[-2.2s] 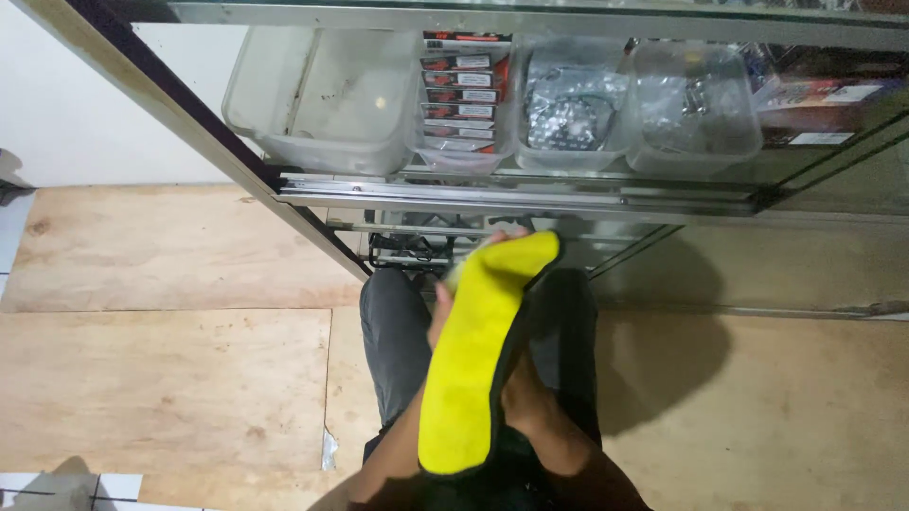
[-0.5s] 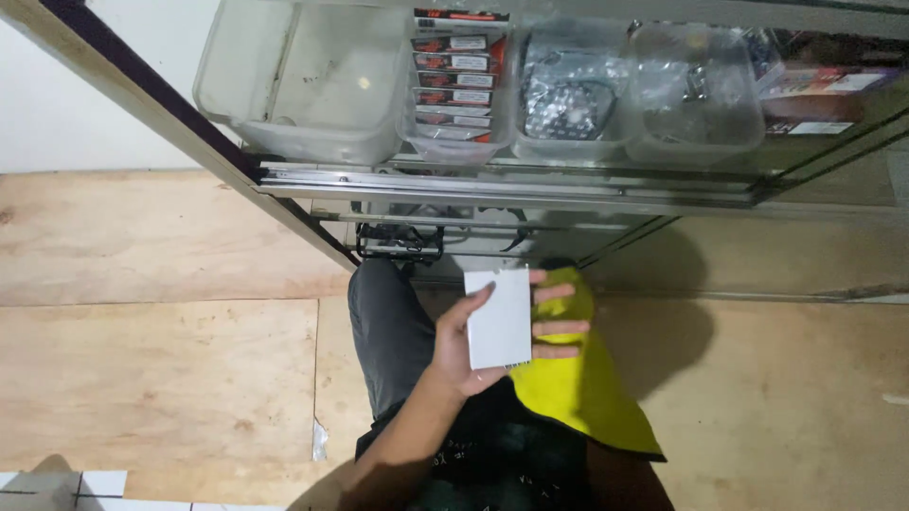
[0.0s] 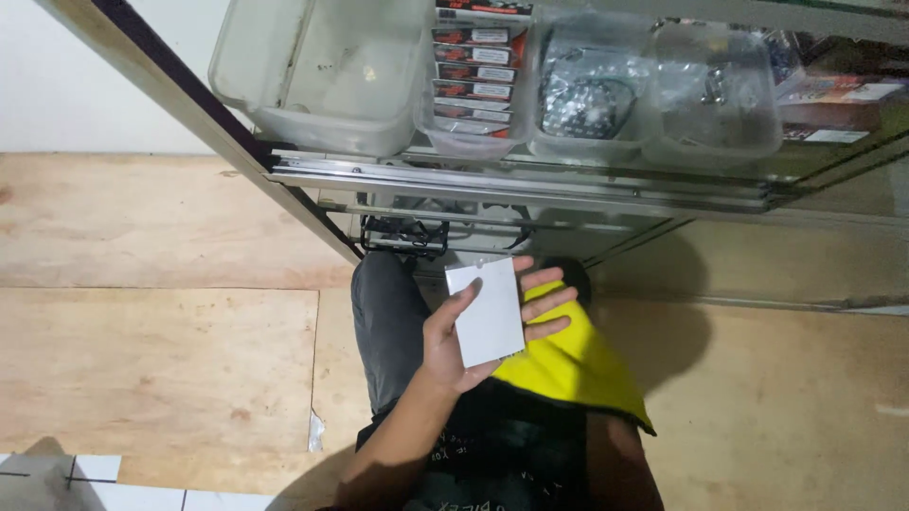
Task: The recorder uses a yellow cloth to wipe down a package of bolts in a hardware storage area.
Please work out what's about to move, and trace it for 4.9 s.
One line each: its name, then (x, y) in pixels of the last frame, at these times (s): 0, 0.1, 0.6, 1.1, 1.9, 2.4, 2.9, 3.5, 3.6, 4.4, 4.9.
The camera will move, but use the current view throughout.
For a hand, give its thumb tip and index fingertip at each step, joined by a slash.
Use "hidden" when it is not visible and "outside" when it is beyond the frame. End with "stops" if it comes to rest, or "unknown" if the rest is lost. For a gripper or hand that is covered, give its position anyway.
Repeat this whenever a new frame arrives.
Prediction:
yellow and gray cloth: hidden hidden (654, 374) (662, 387) (559, 381) (654, 377) (506, 347) (505, 347) (497, 359) (508, 304) (503, 304)
package of bolts: (486, 311) (483, 310) (463, 287) (473, 287) (472, 287) (487, 290) (483, 286) (481, 282) (480, 284) (490, 292) (491, 292)
left hand: (463, 288)/(527, 258) (453, 281)/(524, 252) (444, 263)/(502, 226) (456, 261)/(513, 226) (448, 254)/(507, 223) (467, 256)/(529, 227) (423, 258)/(523, 226) (428, 253)/(514, 226) (427, 255)/(513, 227) (444, 267)/(529, 243) (447, 266)/(528, 246)

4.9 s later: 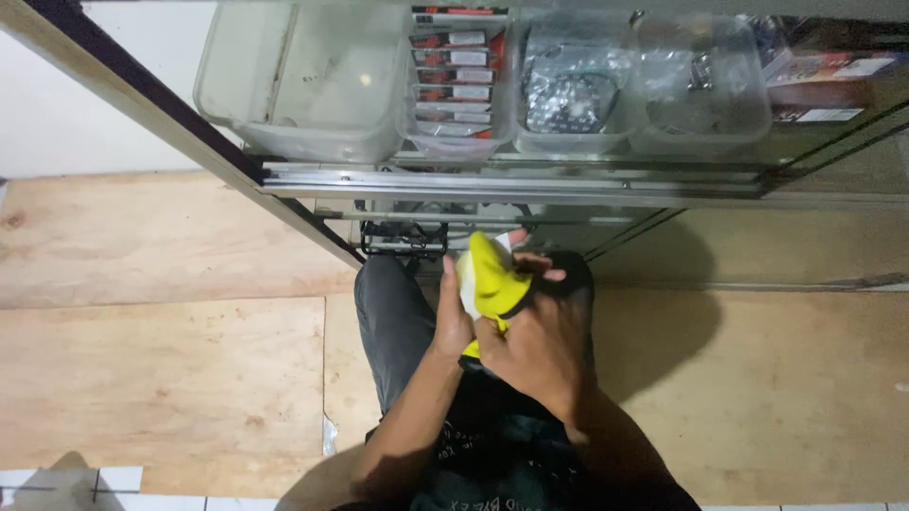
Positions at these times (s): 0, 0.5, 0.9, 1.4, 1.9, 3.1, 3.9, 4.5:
yellow and gray cloth: (494, 287) (498, 298) (488, 310) (525, 306) (536, 299) (539, 275) (525, 308) (512, 310)
package of bolts: (483, 275) (471, 277) (466, 266) (457, 263) (486, 265) (501, 250) (508, 257) (515, 263)
left hand: (436, 252)/(518, 226) (426, 250)/(511, 221) (411, 241)/(500, 211) (400, 240)/(487, 201) (477, 235)/(484, 230) (485, 260)/(493, 239) (488, 251)/(516, 242) (451, 250)/(515, 239)
right hand: (473, 324)/(490, 325) (492, 330)/(498, 320) (483, 342)/(493, 342) (508, 343)/(509, 330) (495, 309)/(518, 283) (515, 308)/(530, 314) (530, 332)/(544, 317) (539, 332)/(547, 321)

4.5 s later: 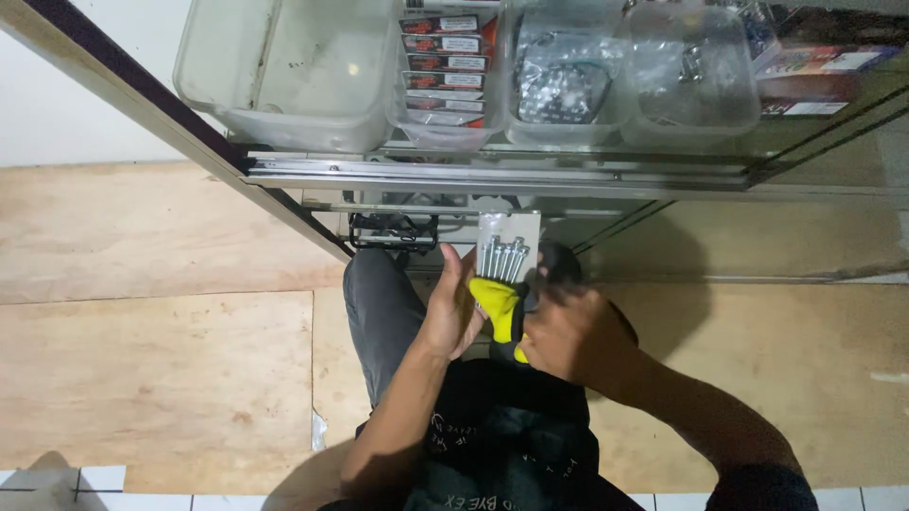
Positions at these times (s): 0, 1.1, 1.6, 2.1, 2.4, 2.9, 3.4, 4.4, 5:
yellow and gray cloth: (503, 307) (527, 274) (552, 275) (562, 280) (537, 312) (542, 312) (561, 291) (544, 304) (530, 318)
package of bolts: (506, 258) (511, 272) (507, 266) (505, 260) (488, 245) (498, 255) stops
left hand: (441, 245)/(506, 235) (507, 295)/(508, 239) (505, 292)/(505, 238) (500, 285)/(500, 237) (504, 284)/(497, 226) (496, 315)/(499, 233) (487, 317)/(494, 231) (490, 323)/(491, 235) (498, 317)/(497, 217)
right hand: (530, 328)/(538, 317) (538, 300)/(563, 294) (552, 292)/(570, 292) (558, 309)/(567, 313) (534, 340)/(546, 334) (532, 320)/(541, 296) (551, 326)/(549, 302) (545, 326)/(546, 316) (523, 347)/(539, 332)

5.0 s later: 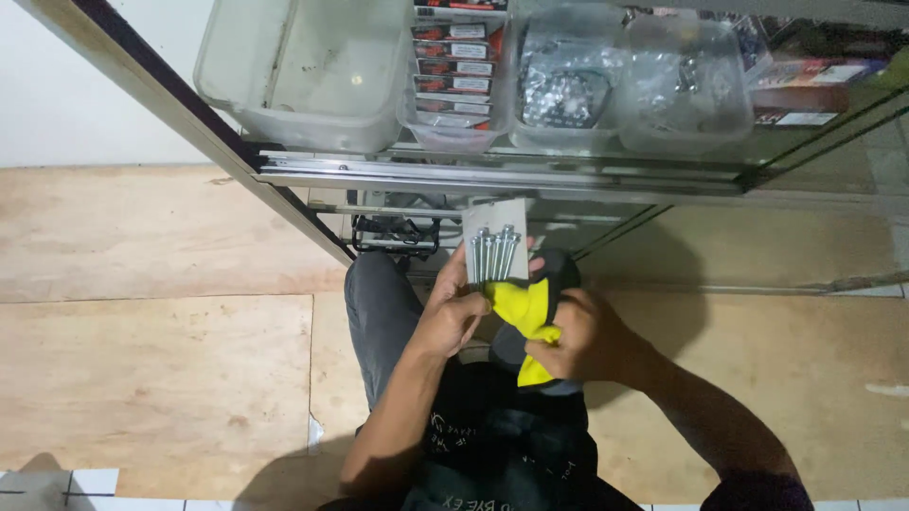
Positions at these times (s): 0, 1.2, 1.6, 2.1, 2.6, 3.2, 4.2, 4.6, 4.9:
yellow and gray cloth: (528, 315) (534, 271) (528, 287) (522, 305) (534, 262) (521, 280) (577, 275) (545, 312) (542, 294)
package of bolts: (496, 248) (508, 247) (505, 249) (506, 251) (518, 265) (522, 260) (514, 255) (496, 242) (488, 228)
left hand: (497, 312)/(497, 214) (495, 312)/(493, 224) (496, 313)/(497, 218) (495, 312)/(496, 223) (501, 324)/(508, 248) (516, 312)/(528, 260) (511, 307)/(516, 240) (488, 305)/(500, 215) (486, 292)/(484, 196)
right hand: (521, 343)/(537, 329) (519, 308)/(540, 304) (517, 313)/(536, 311) (524, 324)/(545, 320) (540, 300)/(562, 282) (526, 307)/(550, 293) (570, 310)/(579, 299) (550, 335)/(556, 322) (526, 319)/(528, 314)

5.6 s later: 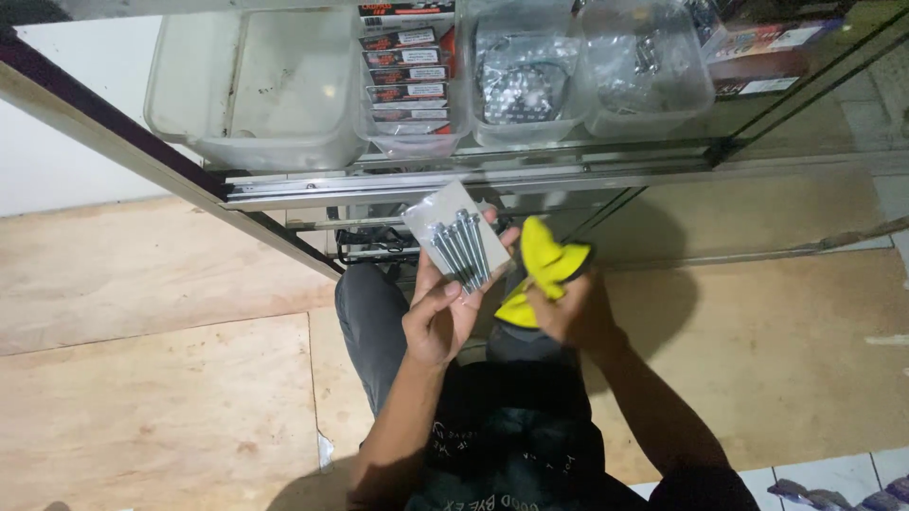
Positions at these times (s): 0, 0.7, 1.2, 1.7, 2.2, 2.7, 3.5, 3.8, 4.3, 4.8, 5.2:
yellow and gray cloth: (545, 270) (546, 326) (558, 308) (550, 285) (538, 266) (523, 257) (509, 305) (516, 300) (528, 312) (531, 316) (533, 306)
package of bolts: (457, 237) (467, 259) (472, 259) (495, 276) (499, 283) (506, 286) (507, 278) (506, 275) (502, 259) (501, 256) (499, 251)
left hand: (459, 289)/(442, 208) (494, 275)/(479, 256) (498, 271)/(490, 262) (512, 292)/(510, 274) (512, 302)/(512, 282) (514, 310)/(519, 289) (511, 305)/(513, 284) (512, 309)/(515, 276) (486, 329)/(507, 243) (488, 327)/(499, 236) (489, 323)/(498, 226)
right hand: (534, 290)/(533, 284) (541, 315)/(525, 301) (555, 327)/(547, 300) (556, 296)/(568, 291) (556, 283)/(572, 277) (540, 272)/(547, 259) (535, 322)/(531, 308) (538, 324)/(542, 304) (547, 340)/(564, 322) (541, 349)/(564, 331) (544, 333)/(568, 320)

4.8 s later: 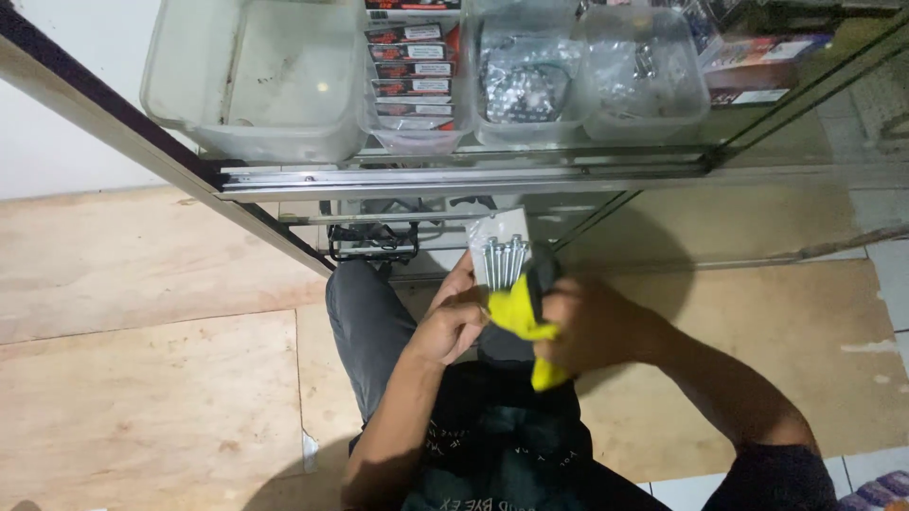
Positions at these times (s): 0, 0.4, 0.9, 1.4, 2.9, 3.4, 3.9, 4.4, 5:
yellow and gray cloth: (528, 317) (530, 306) (529, 309) (540, 287) (511, 306) (533, 288) (501, 310) (493, 306) (492, 319)
package of bolts: (501, 255) (501, 250) (488, 246) (483, 242) (463, 234) (436, 230) (457, 236) stops
left hand: (487, 326)/(500, 235) (489, 322)/(500, 225) (480, 325)/(488, 220) (482, 313)/(481, 221) (478, 251)/(465, 228) (454, 235)/(436, 216) (485, 240)/(463, 214) (471, 243)/(438, 216) (474, 236)/(443, 209)
right hand: (537, 349)/(560, 332) (541, 334)/(565, 321) (545, 337)/(561, 320) (538, 326)/(556, 310) (495, 257)/(515, 274) (561, 221)/(563, 234) (490, 248)/(497, 252) (494, 256)/(501, 259) (492, 260)/(491, 268)

